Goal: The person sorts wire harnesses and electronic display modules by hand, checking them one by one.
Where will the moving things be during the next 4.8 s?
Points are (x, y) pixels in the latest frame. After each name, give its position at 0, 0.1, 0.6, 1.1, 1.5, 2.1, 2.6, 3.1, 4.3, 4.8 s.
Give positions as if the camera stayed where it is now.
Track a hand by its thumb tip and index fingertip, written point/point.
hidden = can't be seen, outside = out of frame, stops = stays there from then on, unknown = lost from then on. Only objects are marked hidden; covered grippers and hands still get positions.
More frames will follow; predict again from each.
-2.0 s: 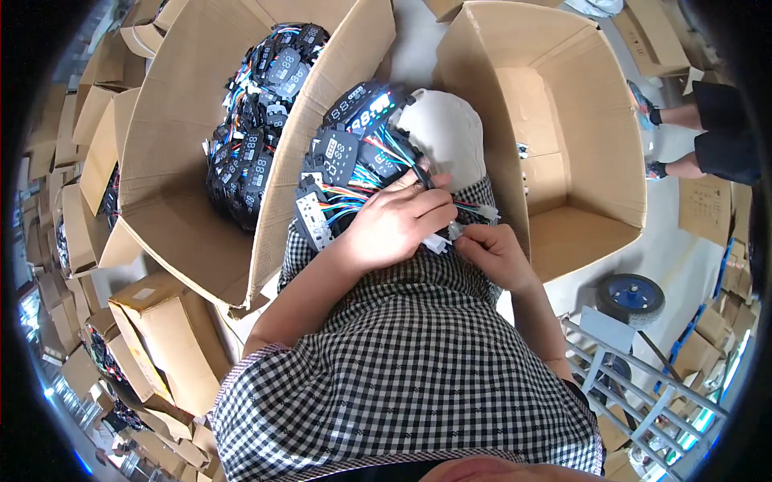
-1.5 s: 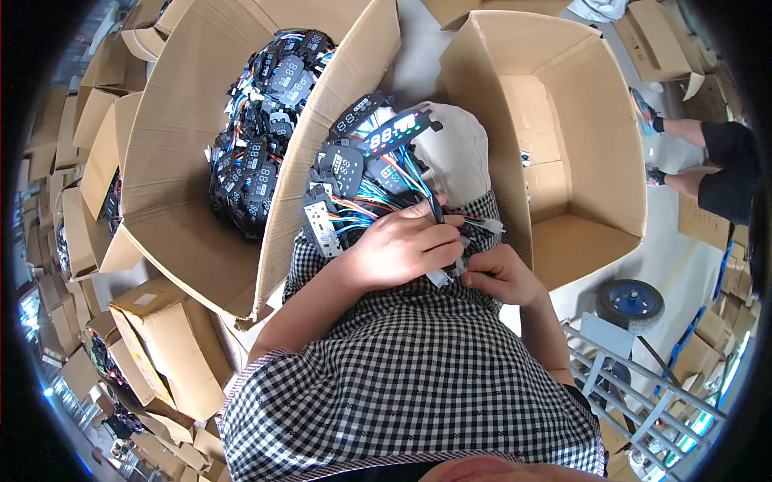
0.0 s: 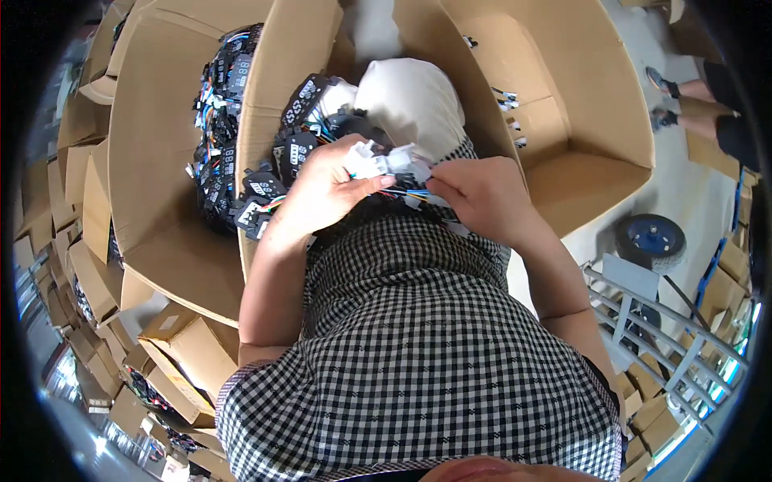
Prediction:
test cable with white plug: (425, 176) (429, 184) (430, 187) (466, 148) (448, 149) (463, 151) (508, 146) (477, 169) (430, 242) (407, 229)
bunch of wired display modules: (326, 157) (317, 163) (308, 149) (177, 157) outside (495, 91) (509, 100) stops
bunch of wired display modules: hidden hidden hidden (389, 185) (389, 185) (389, 185) (389, 185) (344, 160) (338, 169) (337, 187)
left hand: (389, 182)/(380, 172) (392, 190)/(386, 170) (382, 183)/(396, 164) (92, 164)/(113, 141) outside (480, 112)/(473, 82) (365, 41)/(362, 10) (400, 198)/(405, 179) (396, 263)/(390, 223) (256, 251)/(248, 230)
right hand: (435, 185)/(441, 185) (441, 193)/(446, 190) (439, 199)/(446, 191) (473, 137)/(458, 149) (460, 140)/(442, 145) (461, 163)/(450, 166) (512, 160)/(502, 173) (481, 184)/(477, 191) (447, 244)/(443, 240) (427, 240)/(423, 234)

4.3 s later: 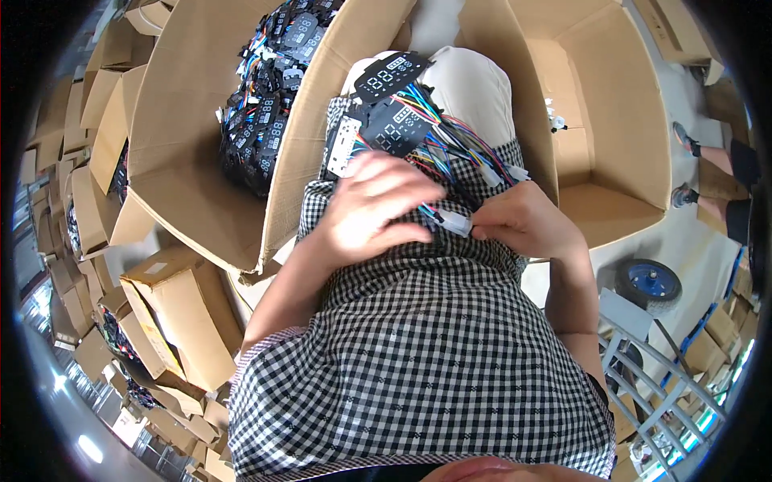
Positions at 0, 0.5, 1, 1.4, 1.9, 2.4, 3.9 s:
test cable with white plug: (466, 227) (449, 207) (499, 180) (463, 220) (533, 182) (502, 190) (517, 203)
bunch of wired display modules: (404, 127) (398, 144) (371, 148) (398, 126) (412, 122) (405, 115) (437, 149)
left hand: (433, 237)/(436, 196) (285, 195)/(284, 169) (330, 110)/(332, 100) (443, 234)/(462, 185) (470, 172)/(483, 159) (464, 182)/(476, 171) (471, 201)/(481, 188)
right hand: (482, 232)/(479, 227) (467, 222)/(461, 217) (513, 186)/(506, 199) (479, 218)/(478, 216) (539, 191)/(532, 202) (508, 191)/(509, 210) (528, 212)/(532, 215)

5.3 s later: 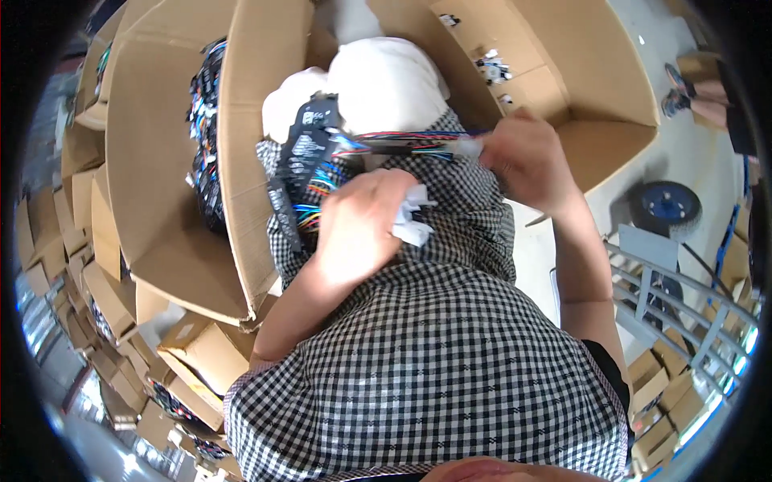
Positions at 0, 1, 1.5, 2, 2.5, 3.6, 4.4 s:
open cardboard box, nearly empty: (543, 84) (543, 84) (543, 84) (543, 84) (543, 84) (577, 94) (634, 149)
test cable with white plug: (470, 147) (469, 160) (456, 179) (452, 182) (416, 177) (279, 62) hidden
bunch of wired display modules: (320, 181) (312, 165) (317, 170) (318, 166) (488, 6) (549, 105) hidden
left hand: (411, 213)/(407, 188) (411, 173)/(421, 151) (415, 195)/(415, 174) (404, 207)/(395, 163) (594, 66)/(598, 22) (317, 69)/(338, 72) unknown
right hand: (485, 158)/(490, 155) (485, 166)/(483, 176) (469, 183)/(470, 190) (468, 190)/(463, 188) (431, 191)/(429, 187) (537, 204)/(543, 204) outside

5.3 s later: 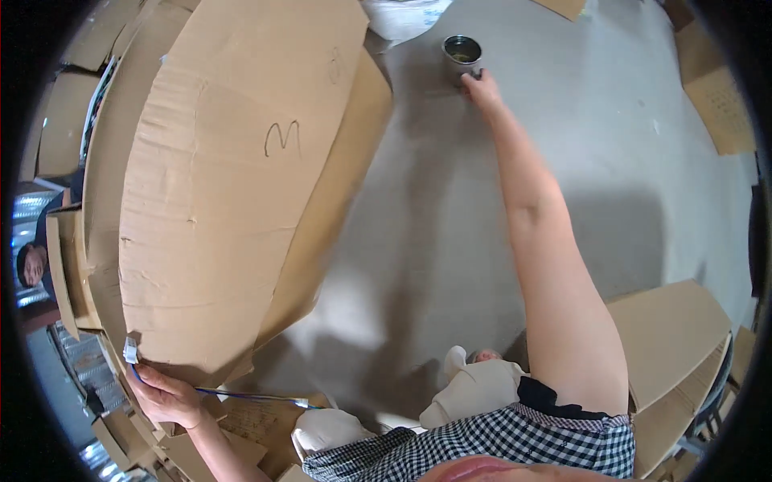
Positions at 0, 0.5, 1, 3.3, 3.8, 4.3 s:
metal mug: (462, 59) (466, 89) (477, 234) hidden hidden hidden
test cable with white plug: (131, 351) (129, 339) (211, 410) hidden hidden hidden
left hand: (138, 366)/(125, 357) (135, 357)/(123, 344) (140, 342)/(139, 344) unknown
right hand: (462, 74)/(471, 75) (464, 106)/(465, 117) (498, 242)/(495, 247) unknown

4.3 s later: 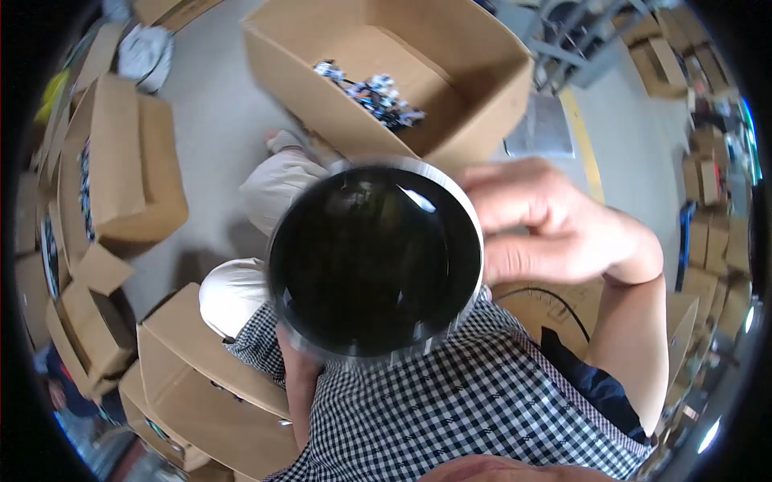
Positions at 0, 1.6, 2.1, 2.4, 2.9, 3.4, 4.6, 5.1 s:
open cardboard box, nearly empty: (392, 72) (392, 72) (392, 72) (366, 70) (374, 47) (317, 55) (231, 63) (231, 63)
metal mug: (376, 259) (488, 250) (502, 261) (502, 261) (502, 261) hidden hidden hidden
test cable with white plug: hidden (296, 284) (316, 273) (290, 277) (234, 287) (227, 270) hidden (170, 161)
left hand: (318, 304)/(320, 295) (307, 299)/(313, 291) (321, 299)/(324, 288) (300, 300)/(299, 292) (249, 308)/(249, 297) (242, 292)/(257, 283) (183, 312)/(181, 318) (150, 315)/(151, 330)
right hand: (477, 280)/(469, 259) (478, 261)/(473, 266) (480, 268)/(475, 269) (405, 172)/(407, 170) (321, 61)/(325, 23) (327, 89)/(329, 69) (240, 245)/(223, 249) (162, 151)/(169, 145)

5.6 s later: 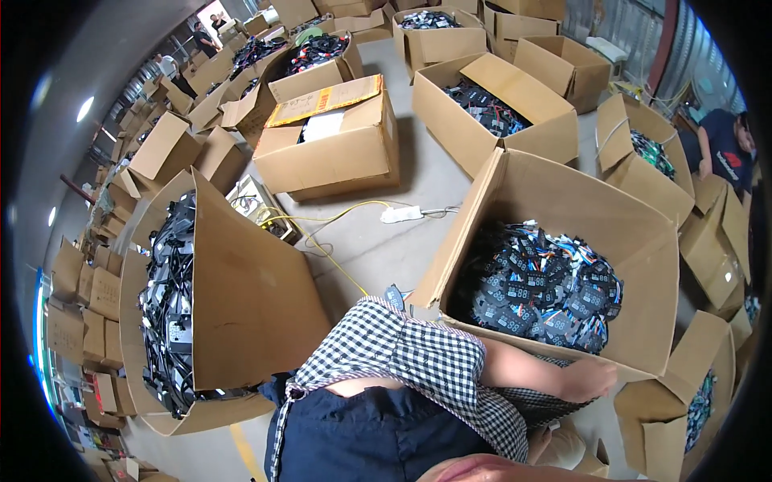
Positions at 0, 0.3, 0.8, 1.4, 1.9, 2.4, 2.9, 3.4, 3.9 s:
test cable with white plug: (608, 432) (613, 431) (625, 415) (562, 445) (569, 445) (572, 445) (571, 448) (569, 456) (570, 456)
bunch of wired display modules: hidden hidden hidden (529, 242) (519, 244) (517, 242) (509, 243) (500, 249) (508, 244)
left hand: (602, 399)/(603, 386) (583, 396)/(591, 382) (555, 397)/(577, 386) (534, 233)/(523, 219) (516, 260)/(506, 243) (519, 258)/(506, 226) (500, 243)/(493, 225) (489, 241)/(485, 223) (498, 242)/(494, 223)
right hand: (582, 425)/(581, 427) (607, 436)/(608, 434) (614, 418)/(614, 417) (571, 434)/(576, 430) (579, 432)/(579, 431) (583, 430)/(580, 433) (581, 434)/(578, 436) (581, 440)/(578, 442) (580, 441)/(578, 442)

